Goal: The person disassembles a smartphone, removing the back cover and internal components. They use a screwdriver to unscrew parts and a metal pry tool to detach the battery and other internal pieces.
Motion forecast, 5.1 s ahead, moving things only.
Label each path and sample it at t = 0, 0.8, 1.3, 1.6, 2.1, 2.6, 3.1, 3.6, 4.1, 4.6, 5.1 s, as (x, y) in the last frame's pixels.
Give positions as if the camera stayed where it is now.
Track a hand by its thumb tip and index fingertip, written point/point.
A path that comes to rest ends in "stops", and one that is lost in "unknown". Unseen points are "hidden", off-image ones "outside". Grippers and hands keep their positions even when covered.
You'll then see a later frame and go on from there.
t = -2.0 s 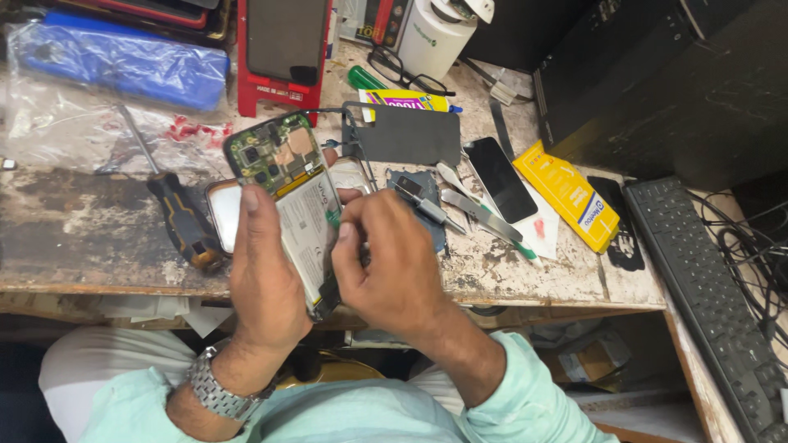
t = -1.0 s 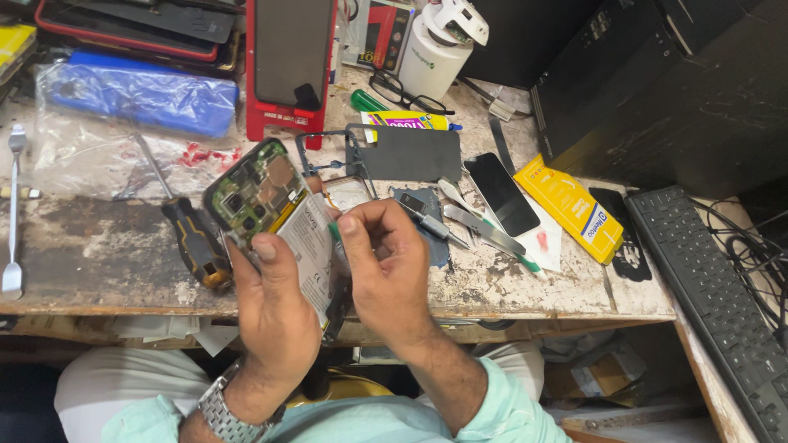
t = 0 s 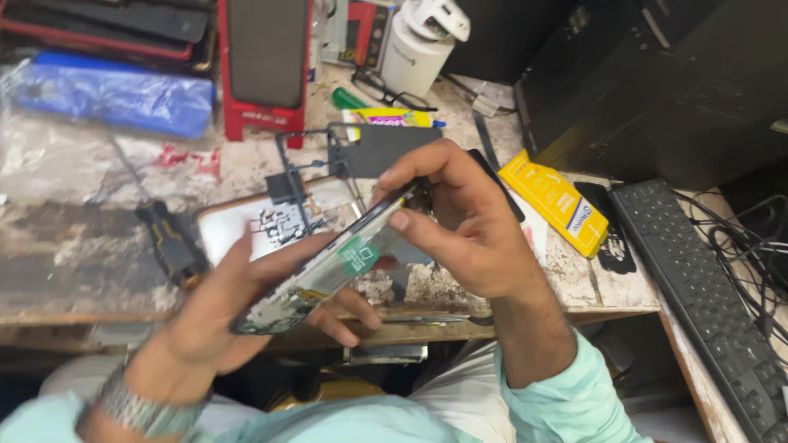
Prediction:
opened smartphone chassis with circuit board: (335, 258) (314, 274) (316, 292) (322, 311) (320, 303) (336, 302) (330, 371) (328, 319) (322, 284) (451, 315) (342, 332)
white Vivo battery with green tab: (351, 258) hidden hidden hidden hidden hidden hidden (341, 327) (323, 290) (454, 302) (340, 308)
left hand: (268, 224)/(366, 234) (335, 256)/(358, 214) (338, 309)/(357, 223) (367, 345)/(375, 236) (360, 328)/(351, 225) (386, 389)/(369, 268) (343, 433)/(382, 316) (328, 357)/(356, 272) (349, 326)/(375, 288) (482, 342)/(483, 310) (372, 336)/(375, 300)
right hand: (399, 218)/(397, 187) (323, 298)/(320, 287) (325, 347)/(326, 342) (337, 380)/(340, 379) (334, 373)/(344, 351) (362, 395)/(357, 383) outside (341, 392)/(358, 385) (409, 338)/(404, 308) (602, 309)/(609, 298) (498, 205)/(500, 187)

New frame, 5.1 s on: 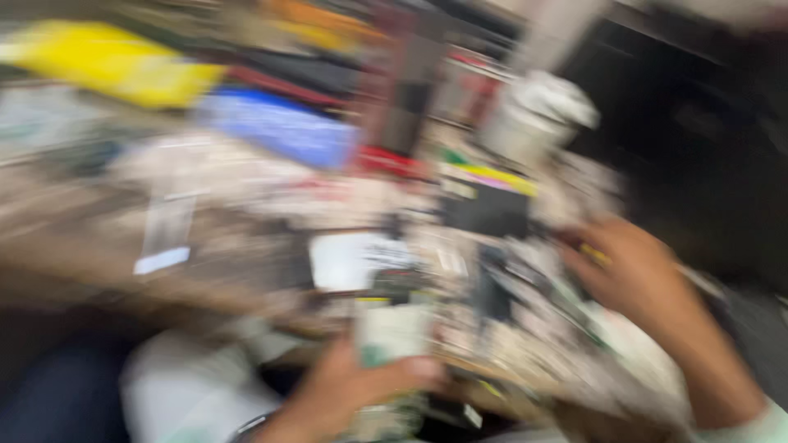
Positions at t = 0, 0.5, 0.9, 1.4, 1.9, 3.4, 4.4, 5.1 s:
opened smartphone chassis with circuit board: (394, 363) (324, 371) (223, 370) (294, 301) (357, 261) (346, 220) (365, 248) (350, 243)
white Vivo battery with green tab: (394, 338) (322, 366) (219, 362) (292, 296) (359, 262) (351, 223) (372, 266) (365, 270)
double-ended metal pry tool: (170, 212) (170, 212) (118, 253) (601, 186) (528, 318) hidden hidden (531, 275)
left hand: (424, 372)/(427, 335) (349, 384)/(361, 326) (213, 371)/(254, 291) (302, 297)/(321, 229) (368, 269)/(379, 207) (368, 249)/(331, 157) (383, 279)/(391, 251) (366, 276)/(396, 238)
right hand: (555, 256)/(557, 238) (184, 223)/(138, 213) (131, 227)/(100, 223) (511, 180)/(524, 165) (507, 295)/(526, 281) (482, 304)/(471, 292) (425, 292)/(440, 271) (568, 253)/(519, 256)

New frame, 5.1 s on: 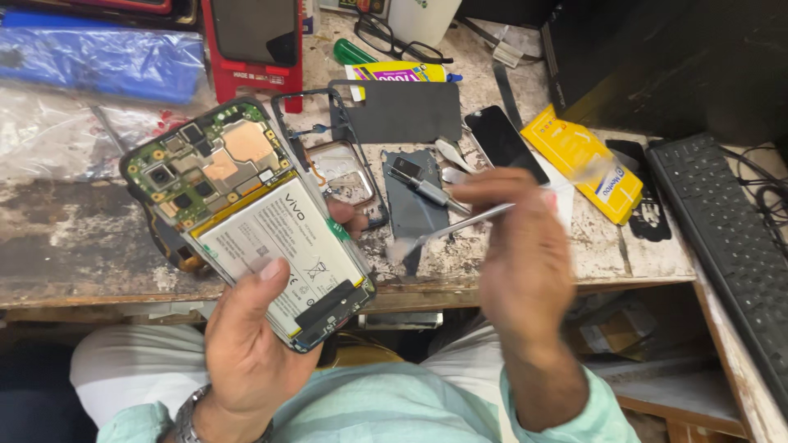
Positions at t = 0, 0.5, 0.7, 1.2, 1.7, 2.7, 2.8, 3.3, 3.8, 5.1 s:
opened smartphone chassis with circuit board: (249, 221) (228, 214) (222, 212) (199, 201) (185, 198) (187, 203) (187, 204) (173, 207) (178, 211) (211, 213)
white Vivo battery with green tab: (277, 252) (266, 245) (262, 245) (245, 230) (236, 228) (236, 232) (238, 235) (228, 240) (227, 243) (244, 247)
double-ended metal pry tool: (495, 212) (516, 318) (489, 306) (471, 271) (471, 307) (456, 272) (450, 225) (446, 220) (431, 334) (420, 249)
left hand: (276, 263)/(316, 201) (265, 260)/(298, 191) (260, 261)/(293, 189) (247, 249)/(262, 174) (241, 247)/(257, 171) (244, 245)/(260, 169) (234, 249)/(262, 172) (233, 255)/(260, 173) (233, 257)/(266, 182) (228, 267)/(283, 197)
right hand: (530, 192)/(473, 202) (472, 302)/(481, 286) (450, 295)/(449, 281) (452, 262)/(439, 247) (424, 287)/(433, 270) (415, 249)/(406, 236) (438, 220)/(416, 215) (438, 216)/(413, 209) (395, 292)/(388, 283) (411, 239)/(392, 251)

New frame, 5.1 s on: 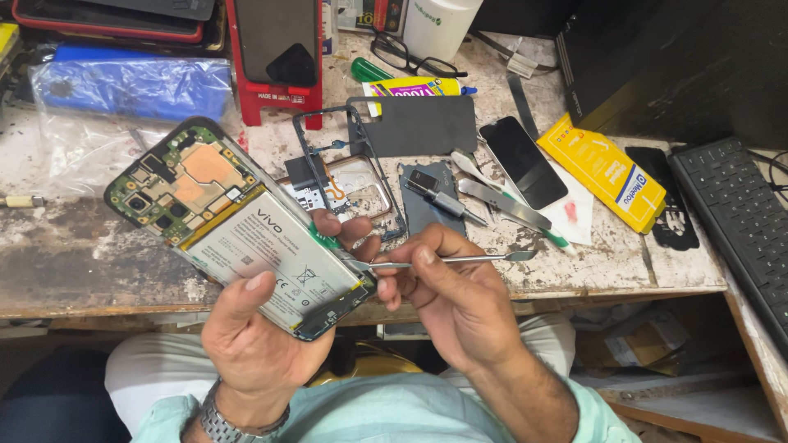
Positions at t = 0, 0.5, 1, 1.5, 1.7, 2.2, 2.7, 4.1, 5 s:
opened smartphone chassis with circuit board: (241, 228) (246, 230) (255, 221) (279, 222) (266, 221) (267, 211) (278, 227) (292, 231) (276, 231)
white Vivo battery with green tab: (271, 258) (273, 261) (278, 247) (293, 248) (282, 250) (285, 241) (295, 256) (302, 263) (289, 270)
double-ended metal pry tool: (437, 261) (430, 268) (459, 302) (453, 314) (439, 320) (447, 317) (460, 300) (451, 263) (434, 238)
left hand: (257, 277)/(307, 212) (261, 290)/(308, 218) (283, 248)/(297, 197) (357, 295)/(266, 212) (353, 294)/(244, 212) (358, 286)/(248, 205) (373, 306)/(262, 216) (368, 304)/(282, 225) (352, 314)/(266, 227)
right hand: (428, 251)/(410, 262) (426, 256)/(407, 268) (415, 289)/(404, 282) (391, 299)/(387, 288) (416, 321)/(406, 300) (441, 310)/(427, 294) (449, 296)/(422, 280) (429, 265)/(404, 257) (441, 236)/(403, 252)

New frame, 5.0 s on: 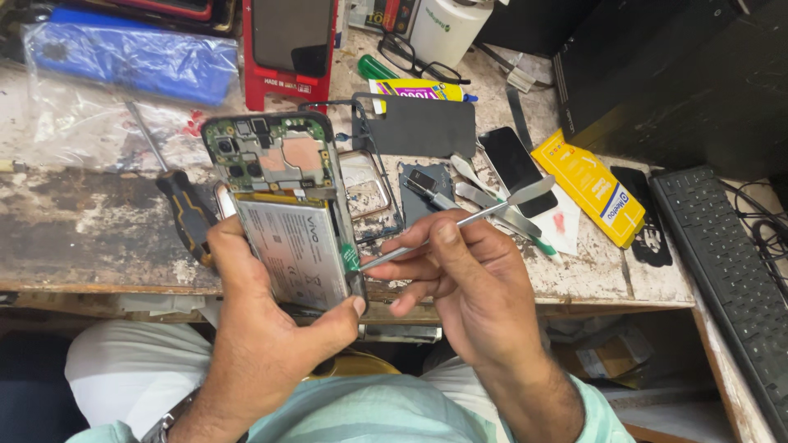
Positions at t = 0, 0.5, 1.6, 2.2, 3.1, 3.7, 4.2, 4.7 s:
opened smartphone chassis with circuit board: (283, 212) (262, 203) (300, 183) (287, 169) (285, 182) (298, 183) (337, 172) (336, 164)
white Vivo battery with green tab: (293, 252) (272, 235) (309, 211) (295, 203) (294, 213) (306, 215) (313, 207) (284, 195)
double-ended metal pry tool: (446, 229) (517, 256) (478, 218) stops
left hand: (353, 301)/(274, 208) (332, 281)/(256, 206) (358, 255)/(285, 181) (353, 246)/(278, 172) (358, 253)/(284, 179) (368, 252)/(278, 178) (352, 265)/(320, 166) (270, 235)/(298, 171)
right hand: (449, 229)/(410, 243) (524, 251)/(470, 245) (364, 223)/(370, 213) (357, 243)/(364, 201) (354, 239)/(362, 190) (367, 236)/(346, 205) (394, 223)/(370, 189) (370, 206)/(394, 148)

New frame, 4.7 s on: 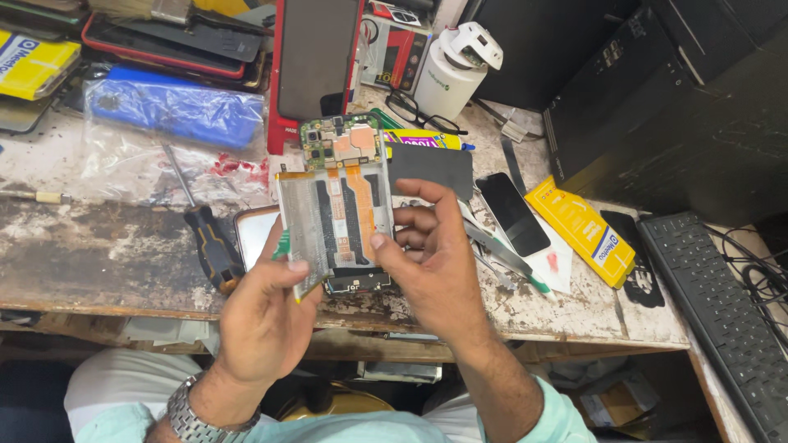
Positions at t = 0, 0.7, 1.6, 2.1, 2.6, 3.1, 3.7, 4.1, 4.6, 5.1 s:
opened smartphone chassis with circuit board: (348, 203) (375, 200) (404, 198) (400, 211) (459, 198) (485, 215) (442, 227) (382, 243) (357, 219) (350, 226)
white Vivo battery with green tab: (303, 230) (313, 228) (325, 218) (325, 226) (285, 219) (261, 161) (269, 184) stops
left hand: (290, 264)/(316, 209) (319, 252)/(324, 227) (309, 234)/(321, 206) (333, 234)/(323, 192) (298, 234)/(285, 191) (256, 168)/(239, 120) (291, 155)/(291, 122) (372, 272)/(353, 220) (340, 241)/(337, 206) (330, 242)/(329, 211)
right hand: (377, 240)/(399, 190) (400, 228)/(419, 185) (430, 225)/(439, 180) (423, 240)/(442, 196) (465, 197)/(468, 187) (488, 211)/(486, 189) (450, 231)/(449, 192) (402, 256)/(398, 207) (396, 259)/(401, 235) (365, 326)/(360, 306)

